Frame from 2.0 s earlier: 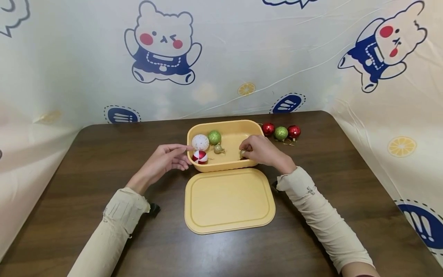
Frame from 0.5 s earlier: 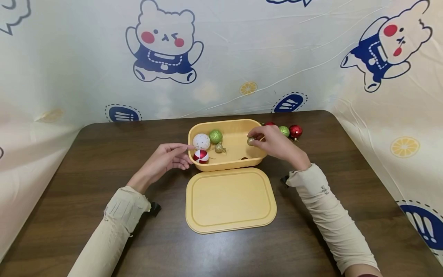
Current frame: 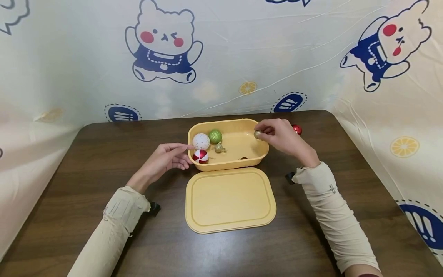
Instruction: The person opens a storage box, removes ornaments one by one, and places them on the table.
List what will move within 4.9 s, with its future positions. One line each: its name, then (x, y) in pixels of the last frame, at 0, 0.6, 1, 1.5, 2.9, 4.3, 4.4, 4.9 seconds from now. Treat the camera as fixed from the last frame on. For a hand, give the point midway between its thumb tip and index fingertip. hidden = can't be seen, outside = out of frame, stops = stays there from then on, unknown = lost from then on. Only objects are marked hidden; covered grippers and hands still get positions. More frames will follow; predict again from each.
small gold ornament: (258, 134) (270, 129) (275, 132) (273, 139) stops
right hand: (249, 134) (262, 128) (267, 131) (267, 137) (268, 132) (243, 146) (240, 150) (236, 158)

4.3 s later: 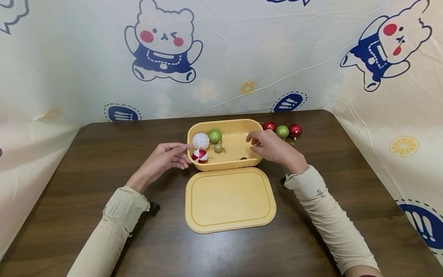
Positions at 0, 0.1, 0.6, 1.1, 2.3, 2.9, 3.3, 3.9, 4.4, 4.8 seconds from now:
small dark red ornament: (243, 159) (243, 159) (243, 159) (242, 158) (243, 159) (247, 152) (252, 145) (258, 140) (268, 132) (282, 132)
right hand: (243, 145) (240, 150) (235, 158) (233, 157) (234, 157) (237, 150) (243, 141) (249, 138) (260, 130) (275, 129)

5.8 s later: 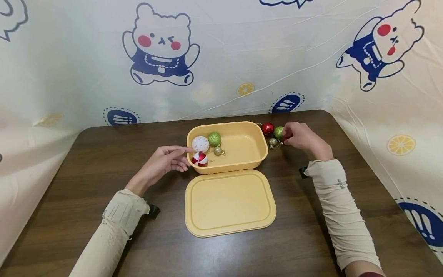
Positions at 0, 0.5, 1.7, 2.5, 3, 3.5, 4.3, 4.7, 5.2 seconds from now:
right hand: (278, 139) (273, 143) (274, 138) (267, 133) (247, 133) (223, 147) (220, 158) (219, 159) (217, 156)

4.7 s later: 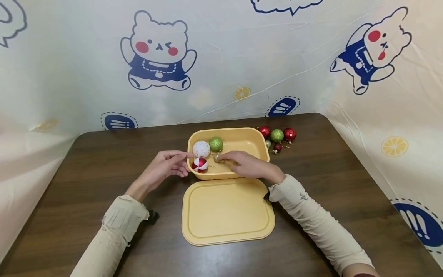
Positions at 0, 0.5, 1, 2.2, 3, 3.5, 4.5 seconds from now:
small gold ornament: (217, 158) (217, 159) (221, 163) (234, 155) (237, 155) (240, 154) (245, 150)
right hand: (217, 162) (215, 159) (210, 166) (225, 155) (228, 155) (232, 153) (235, 150)

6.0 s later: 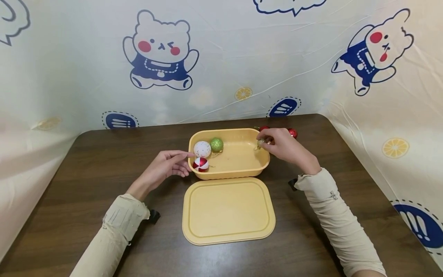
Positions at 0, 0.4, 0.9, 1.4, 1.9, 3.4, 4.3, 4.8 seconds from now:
small gold ornament: (261, 142) (272, 138) (286, 141) (287, 145) (285, 148) hidden hidden (286, 148)
right hand: (253, 142) (263, 137) (279, 139) (281, 144) (281, 145) (266, 141) (247, 151) (231, 153)

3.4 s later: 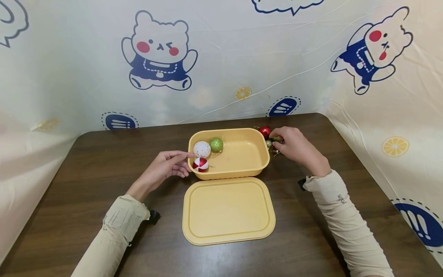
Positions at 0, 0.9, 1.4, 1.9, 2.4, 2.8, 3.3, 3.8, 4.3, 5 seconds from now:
red and white striped ornament: (201, 165) (201, 165) (201, 165) (201, 165) (201, 166) (203, 167) (203, 163) (212, 152) (223, 143) (229, 147)
right hand: (266, 141) (247, 151) (230, 153) (203, 158) (195, 166) (195, 166) (194, 163) (202, 154) (215, 140) (221, 148)

